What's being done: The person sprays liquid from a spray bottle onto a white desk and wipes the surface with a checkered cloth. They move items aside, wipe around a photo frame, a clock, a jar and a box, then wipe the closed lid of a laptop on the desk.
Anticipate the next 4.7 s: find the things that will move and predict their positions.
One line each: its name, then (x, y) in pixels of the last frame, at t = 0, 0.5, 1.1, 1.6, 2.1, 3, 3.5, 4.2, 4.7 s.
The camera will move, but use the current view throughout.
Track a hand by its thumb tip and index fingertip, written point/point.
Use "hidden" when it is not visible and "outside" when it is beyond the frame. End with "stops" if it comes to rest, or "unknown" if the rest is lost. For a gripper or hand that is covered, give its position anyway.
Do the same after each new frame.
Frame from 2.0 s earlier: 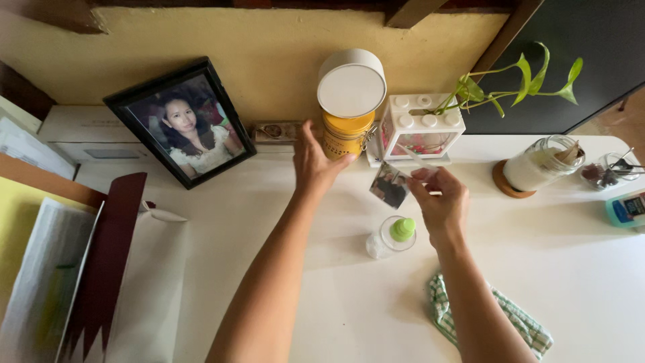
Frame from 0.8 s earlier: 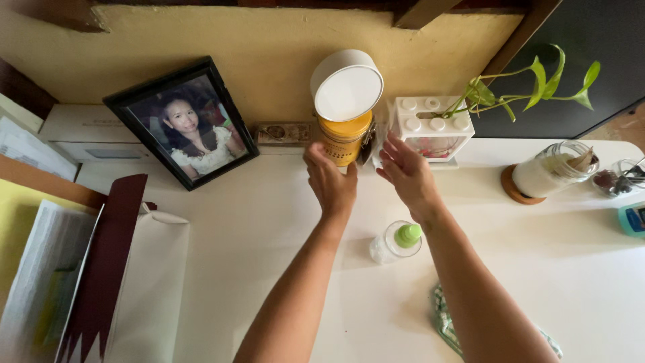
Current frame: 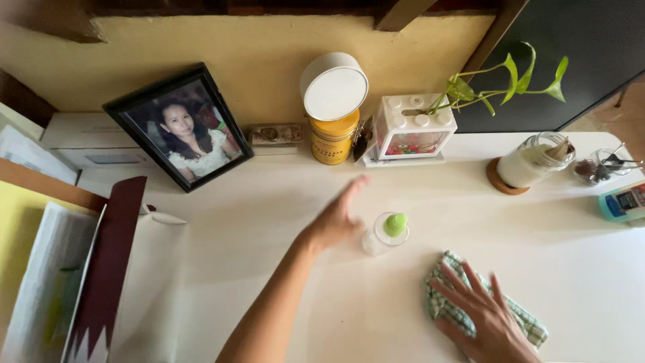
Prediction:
clear spray bottle with green cap: (387, 232) (381, 209) (407, 228) (426, 232) stops
green checkered cloth: (482, 305) (449, 225) (512, 289) (628, 265) (579, 250) (588, 253) (580, 258) (599, 257) (599, 257)
glass candle jar with wooden coaster: (530, 162) (530, 162) (530, 162) (530, 162) (528, 160) (478, 145) (493, 137) stops
small glass jar of binder clips: (599, 166) (599, 166) (599, 166) (599, 166) (599, 166) (599, 166) (599, 166) (597, 170) (521, 145)
pair of glue bottles with red and green caps: (624, 204) (624, 204) (624, 204) (624, 204) (624, 204) (624, 204) (624, 204) (637, 200) (636, 186)
left hand: (361, 219)/(367, 176) (402, 231)/(386, 192) (427, 242)/(405, 210) (469, 266)/(435, 251) (523, 195)/(489, 158) (478, 165)/(446, 148) (481, 173)/(459, 154) (576, 192)/(590, 155) (510, 162)/(510, 133)
right hand: (444, 311)/(444, 268) (423, 231)/(430, 210) (479, 292)/(483, 262) (579, 251)/(598, 227) (541, 252)/(535, 227) (544, 245)/(540, 219) (540, 246)/(533, 223) (606, 219)/(630, 202) (599, 203)/(607, 195)

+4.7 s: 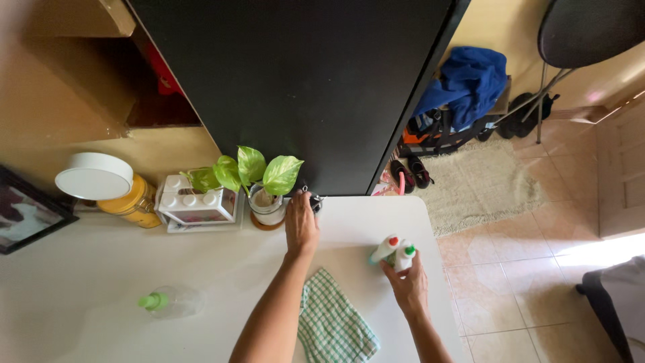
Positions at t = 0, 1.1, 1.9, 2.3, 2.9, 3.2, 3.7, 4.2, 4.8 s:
clear spray bottle with green cap: (172, 302) (172, 302) (172, 302) (107, 337) (30, 362) outside outside hidden hidden
green checkered cloth: (335, 321) (335, 321) (422, 351) outside outside outside outside hidden hidden
small glass jar of binder clips: (311, 204) (290, 205) (290, 205) (290, 205) (290, 205) (290, 205) (290, 205) hidden hidden
pair of glue bottles with red and green caps: (395, 253) (326, 197) (326, 197) (326, 197) (326, 197) (326, 197) (326, 197) hidden hidden
left hand: (313, 216)/(307, 191) (316, 244)/(306, 226) (186, 299)/(128, 303) (144, 326)/(100, 326) (84, 340)/(28, 351) outside outside unknown
right hand: (381, 263)/(400, 253) (334, 277)/(341, 244) (402, 346)/(418, 319) outside/(222, 347) outside outside outside outside unknown

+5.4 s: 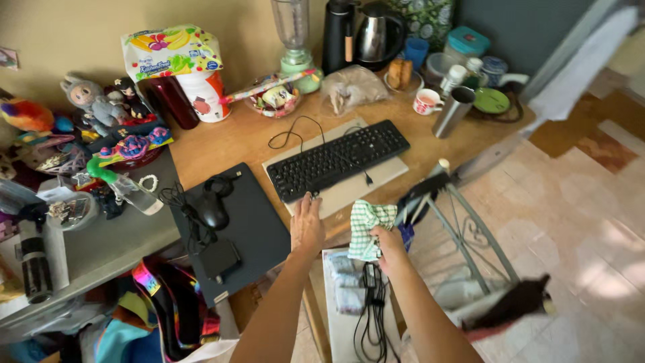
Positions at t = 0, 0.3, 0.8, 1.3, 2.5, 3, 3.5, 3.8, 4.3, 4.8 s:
green checkered cloth: (371, 228) (368, 200) (356, 175) (345, 171) (385, 120) (342, 156) (340, 172) (361, 164) stops
small black clip: (313, 195) (294, 184) (262, 165) hidden (241, 94) stops
black wired keyboard: (338, 159) (338, 159) (338, 159) (338, 159) (311, 117) (259, 148) (255, 153) (266, 150) stops
silver laptop: (348, 184) (348, 184) (348, 184) (348, 184) (348, 184) (348, 184) (348, 184) (348, 184) (333, 125) (338, 130)
left hand: (317, 219)/(319, 199) (318, 201)/(323, 183) (269, 172)/(262, 166) (247, 140)/(247, 131) (244, 140)/(244, 145) (178, 171)/(182, 170) (175, 163)/(172, 172) (243, 130)/(231, 118) (314, 119)/(300, 112) (329, 108)/(311, 114)
right hand: (372, 231)/(368, 222) (372, 200)/(370, 198) (363, 173)/(363, 169) (347, 171)/(345, 167) (384, 109)/(384, 109) (343, 145)/(344, 144) (339, 161)/(339, 161) (362, 148)/(359, 152) (359, 151)/(361, 153) (361, 153)/(367, 151)

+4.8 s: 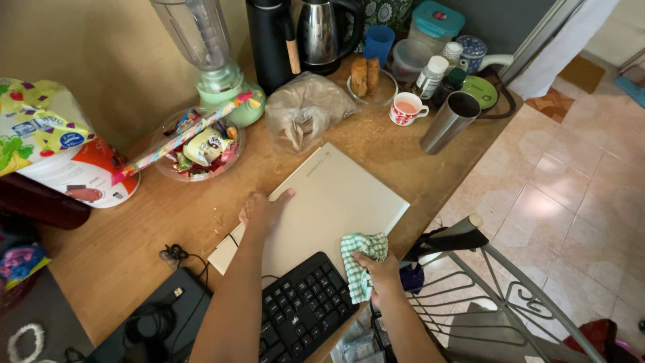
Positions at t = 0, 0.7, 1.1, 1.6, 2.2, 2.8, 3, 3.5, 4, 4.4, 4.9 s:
green checkered cloth: (363, 262) (350, 267) (368, 303) outside outside hidden hidden hidden hidden hidden hidden
silver laptop: (314, 222) (304, 211) (314, 215) (373, 332) outside outside outside outside outside outside outside
left hand: (294, 192)/(268, 198) (291, 176)/(258, 171) (309, 201)/(267, 181) (424, 329)/(361, 286) outside unknown
right hand: (356, 253)/(362, 244) (346, 258)/(349, 252) (361, 296)/(365, 285) outside outside unknown

